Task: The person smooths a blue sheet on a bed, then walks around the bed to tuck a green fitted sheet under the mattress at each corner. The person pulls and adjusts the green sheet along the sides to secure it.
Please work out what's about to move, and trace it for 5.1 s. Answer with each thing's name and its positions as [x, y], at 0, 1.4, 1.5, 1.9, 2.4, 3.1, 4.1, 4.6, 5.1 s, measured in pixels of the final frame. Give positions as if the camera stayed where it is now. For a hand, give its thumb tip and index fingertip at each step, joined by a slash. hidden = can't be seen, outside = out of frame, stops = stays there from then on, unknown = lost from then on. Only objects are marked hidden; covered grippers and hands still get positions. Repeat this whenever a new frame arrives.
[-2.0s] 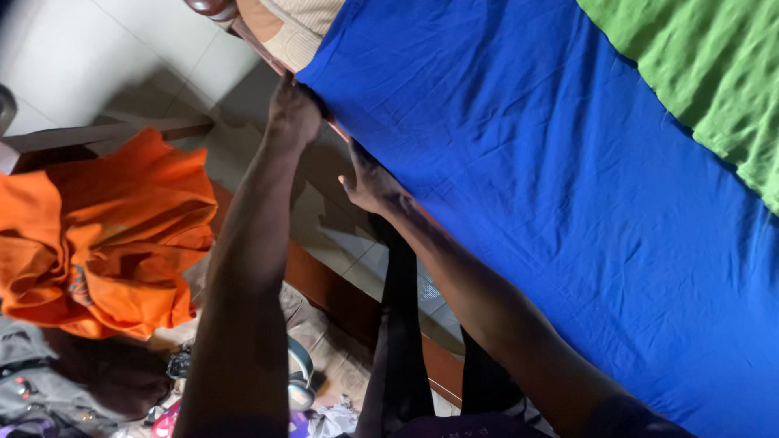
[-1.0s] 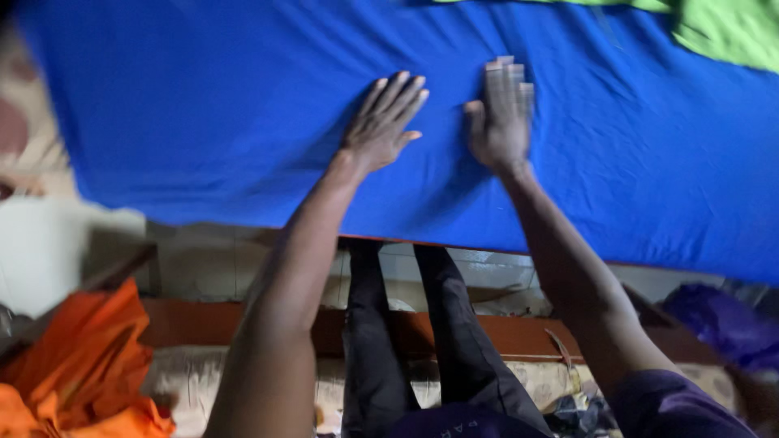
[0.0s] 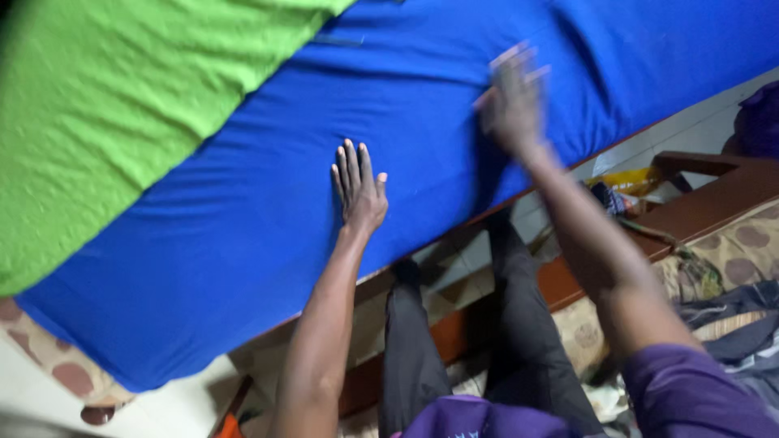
blue bed sheet: [377, 158] [434, 83] [441, 84] [411, 115] [385, 101] stops
left hand: [384, 175]/[359, 146] [618, 64]/[605, 17] [618, 76]/[603, 30] [602, 104]/[586, 85] [617, 125]/[602, 114] outside [600, 181]/[577, 162] [384, 348]/[374, 322] [210, 398]/[207, 381]
right hand: [489, 100]/[501, 66] outside outside [664, 37]/[676, 13] [663, 27]/[669, 28] outside [617, 137]/[594, 132] [399, 277]/[391, 269] [215, 321]/[221, 318]

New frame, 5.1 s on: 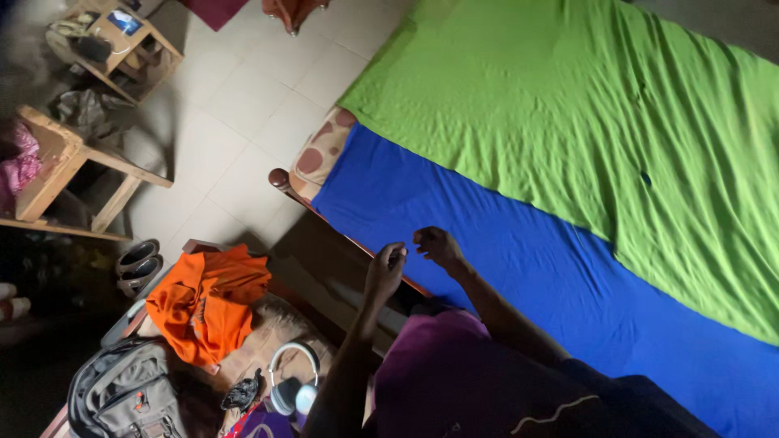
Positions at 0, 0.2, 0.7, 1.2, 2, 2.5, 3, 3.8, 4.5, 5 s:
left hand: [404, 250]/[403, 244] [375, 228]/[376, 221] [300, 167]/[302, 163] [255, 104]/[262, 103] [294, 32]/[302, 38] [349, 10]/[355, 20] outside outside outside outside
right hand: [422, 233]/[417, 235] [389, 213]/[386, 215] [320, 155]/[318, 154] [303, 115]/[303, 116] [324, 60]/[329, 65] [367, 36]/[369, 45] outside outside outside outside

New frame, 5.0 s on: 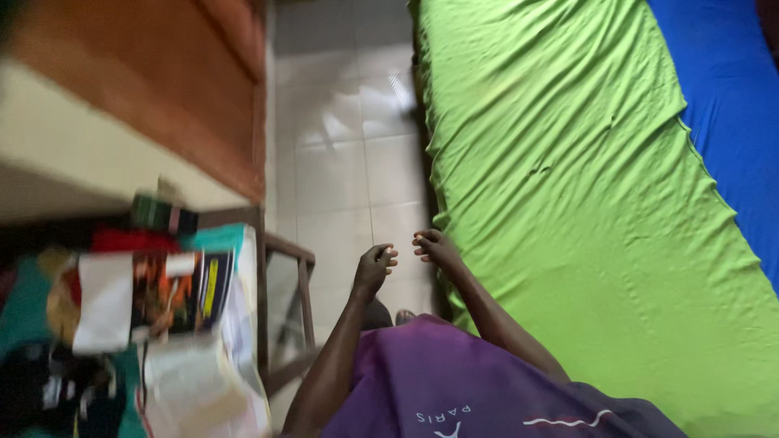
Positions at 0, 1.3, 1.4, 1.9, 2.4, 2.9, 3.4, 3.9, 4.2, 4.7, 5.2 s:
green bed sheet: [584, 201] [584, 201] [584, 201] [584, 201] [584, 201] [468, 24] outside [495, 4] [516, 14] [536, 17] [550, 6]
left hand: [389, 249]/[392, 247] outside outside outside outside outside outside outside outside outside outside
right hand: [418, 236]/[416, 235] outside outside outside outside outside outside outside outside outside outside

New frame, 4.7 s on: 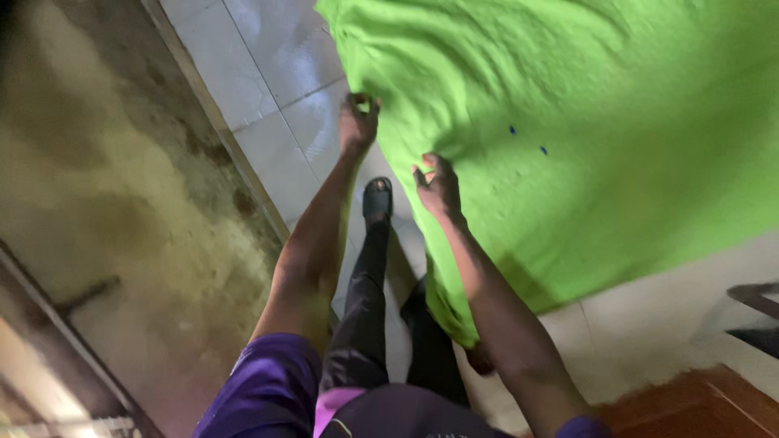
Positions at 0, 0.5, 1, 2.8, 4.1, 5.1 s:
green bed sheet: [572, 140] [555, 120] [559, 115] [551, 118] [536, 121] [533, 131]
left hand: [378, 103]/[363, 99] [344, 30]/[330, 24] [351, 75]/[359, 55] [350, 12]/[361, 21] [345, 56]/[345, 57] [356, 64]/[357, 61]
right hand: [413, 168]/[426, 155] [402, 128]/[408, 127] [353, 126]/[375, 100] [339, 107]/[366, 73] [330, 97]/[364, 58] [347, 107]/[363, 71]

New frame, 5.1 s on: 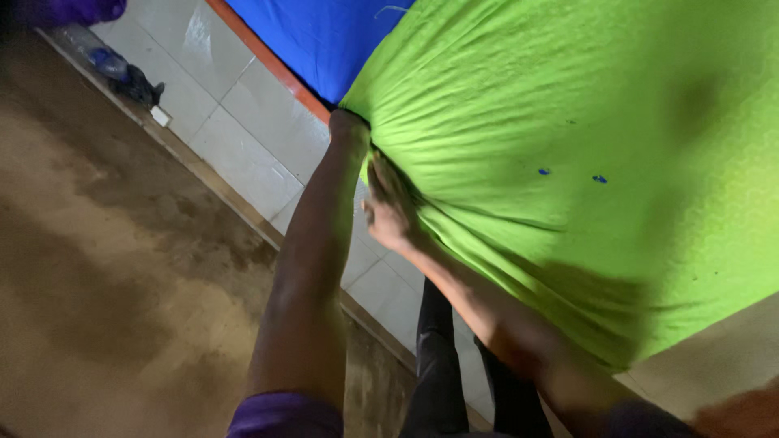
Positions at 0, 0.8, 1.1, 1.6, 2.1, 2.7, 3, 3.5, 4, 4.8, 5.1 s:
green bed sheet: [584, 164] [575, 174] [588, 179] [605, 185] [597, 191] [598, 182] [590, 176] [601, 179] [589, 184] [564, 189] [582, 193]
left hand: [360, 136]/[359, 130] [359, 146]/[358, 134] [359, 138]/[353, 121] [404, 227]/[407, 204] [401, 226]/[420, 201] [434, 210]/[434, 203] [432, 204]/[428, 199] [418, 254]/[430, 230] [421, 206]/[421, 197] [411, 214]/[406, 205] [403, 181]/[398, 168]
right hand: [368, 202]/[373, 164] [358, 174]/[365, 141] [404, 244]/[409, 208] [467, 262]/[473, 265] [487, 274]/[487, 272] [469, 263]/[469, 247] [425, 257]/[438, 226] [410, 239]/[421, 236] [437, 279]/[447, 243] [410, 235]/[419, 231] [452, 281]/[458, 249]

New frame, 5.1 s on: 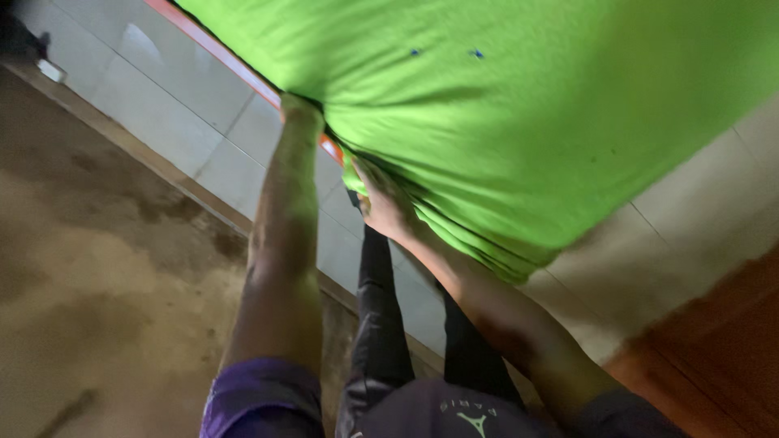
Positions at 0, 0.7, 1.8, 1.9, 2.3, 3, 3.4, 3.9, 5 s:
green bed sheet: [499, 97] [536, 118] [511, 133] [517, 131] [504, 123] [450, 98] [449, 94] [459, 87] [450, 79]
left hand: [322, 109]/[317, 97] [389, 211]/[391, 182] [441, 225]/[447, 221] [437, 219]/[451, 213] [402, 204]/[402, 199] [420, 225]/[417, 223] [421, 214]/[420, 210] [402, 227]/[410, 229] [424, 211]/[421, 208]
right hand: [364, 200]/[359, 160] [462, 240]/[459, 241] [455, 227]/[454, 218] [436, 236]/[445, 218] [428, 223]/[429, 216] [418, 227]/[416, 221] [420, 219]/[417, 221] [413, 197]/[410, 198] [424, 228]/[422, 233]

